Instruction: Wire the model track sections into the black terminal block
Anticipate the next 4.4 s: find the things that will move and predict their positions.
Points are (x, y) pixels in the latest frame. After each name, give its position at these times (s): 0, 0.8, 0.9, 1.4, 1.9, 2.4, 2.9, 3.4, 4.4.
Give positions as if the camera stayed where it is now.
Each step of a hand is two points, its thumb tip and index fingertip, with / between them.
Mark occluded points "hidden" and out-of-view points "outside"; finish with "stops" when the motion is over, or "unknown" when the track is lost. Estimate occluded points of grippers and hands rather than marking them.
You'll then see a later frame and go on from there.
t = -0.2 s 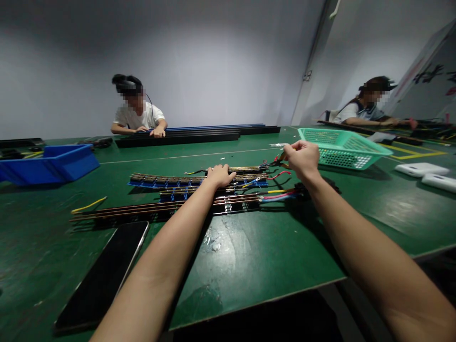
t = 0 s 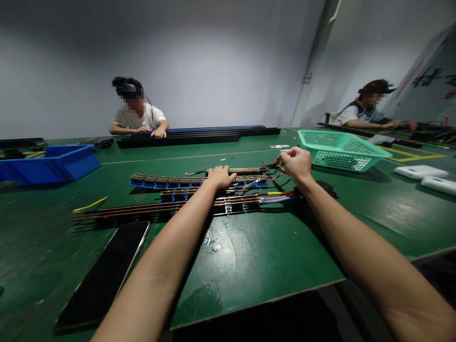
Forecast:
yellow-handled needle-nose pliers: hidden (284, 165) (287, 163) (307, 219) (305, 219) (284, 208) (286, 212) (296, 206) (263, 175)
black terminal block with colored wires: (326, 189) (326, 189) (326, 189) (326, 189) (326, 189) (314, 175) (319, 183) (316, 194) (324, 188)

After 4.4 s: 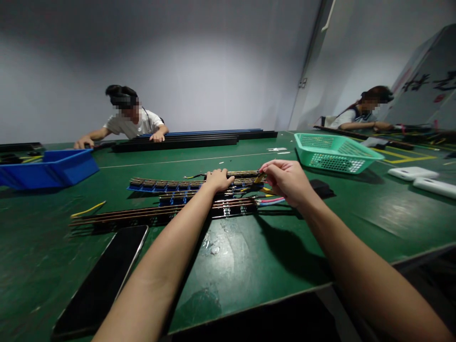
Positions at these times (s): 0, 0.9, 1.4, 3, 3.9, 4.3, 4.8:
yellow-handled needle-nose pliers: (260, 178) (246, 201) (286, 176) (272, 172) (289, 176) (288, 231) (288, 210)
black terminal block with colored wires: (321, 189) (321, 189) (321, 189) (321, 189) (321, 189) (321, 189) (309, 189)
right hand: (264, 169)/(260, 172) (239, 203)/(237, 207) (292, 161)/(291, 163) (273, 159)/(271, 163) (302, 163)/(304, 171) (301, 242)/(301, 244) (289, 213)/(289, 216)

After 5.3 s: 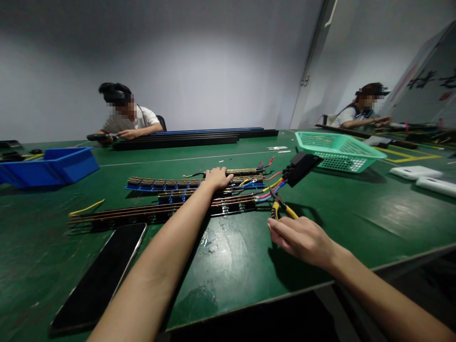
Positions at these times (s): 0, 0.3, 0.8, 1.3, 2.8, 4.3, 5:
yellow-handled needle-nose pliers: (280, 207) (281, 204) (294, 203) (281, 222) (274, 170) (269, 180) (275, 160)
black terminal block with colored wires: (301, 167) (307, 179) (304, 192) (321, 189) stops
right hand: (274, 229)/(269, 231) (281, 209)/(280, 210) (311, 190)/(309, 196) (284, 233)/(278, 232) (283, 155)/(282, 158) (269, 170)/(267, 176) (281, 147)/(276, 151)

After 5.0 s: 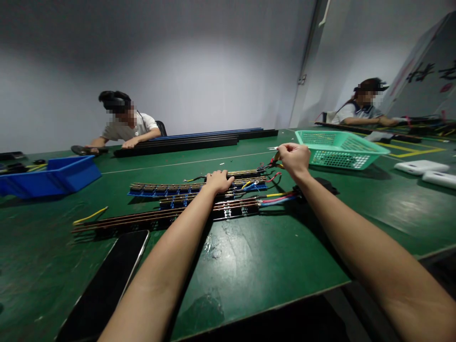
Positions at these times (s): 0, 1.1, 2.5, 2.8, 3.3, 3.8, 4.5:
yellow-handled needle-nose pliers: (275, 161) (282, 163) (297, 211) (281, 213) (283, 213) (289, 210) (289, 213)
black terminal block with colored wires: (323, 186) (323, 186) (323, 186) (313, 183) (313, 186) (313, 188) (314, 191)
right hand: (280, 147)/(276, 151) (290, 145)/(287, 152) (315, 210)/(309, 209) (276, 228)/(272, 230) (283, 230)/(275, 226) (289, 210)/(292, 213) (290, 217)/(291, 214)

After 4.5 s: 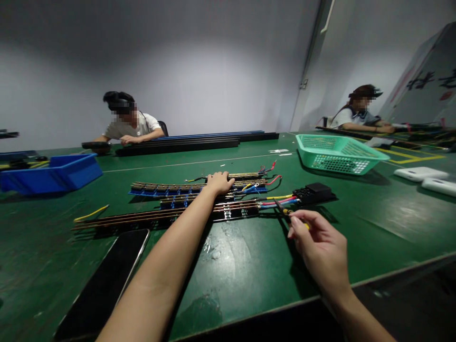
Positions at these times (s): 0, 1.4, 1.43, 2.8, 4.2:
yellow-handled needle-nose pliers: (289, 216) (288, 205) (287, 205) (283, 179) (263, 181)
black terminal block with colored wires: (314, 194) (311, 185) (311, 185) hidden (318, 193)
right hand: (290, 219)/(290, 217) (280, 219)/(276, 215) (282, 216)/(277, 214) (300, 156)/(290, 163) (267, 164)/(267, 173)

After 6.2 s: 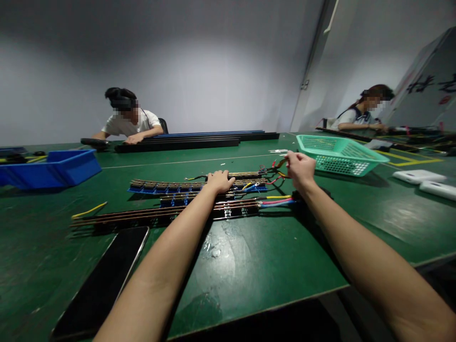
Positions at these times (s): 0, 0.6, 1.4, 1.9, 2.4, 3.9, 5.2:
yellow-handled needle-nose pliers: (282, 167) (304, 224) (284, 206) (291, 209) (293, 213) (258, 192) (282, 172)
black terminal block with colored wires: (321, 195) (321, 195) (311, 186) (313, 188) (313, 193) stops
right hand: (286, 151)/(283, 162) (333, 208)/(330, 213) (288, 215)/(282, 217) (299, 212)/(292, 214) (304, 206)/(302, 209) (251, 190)/(251, 198) (283, 156)/(282, 162)

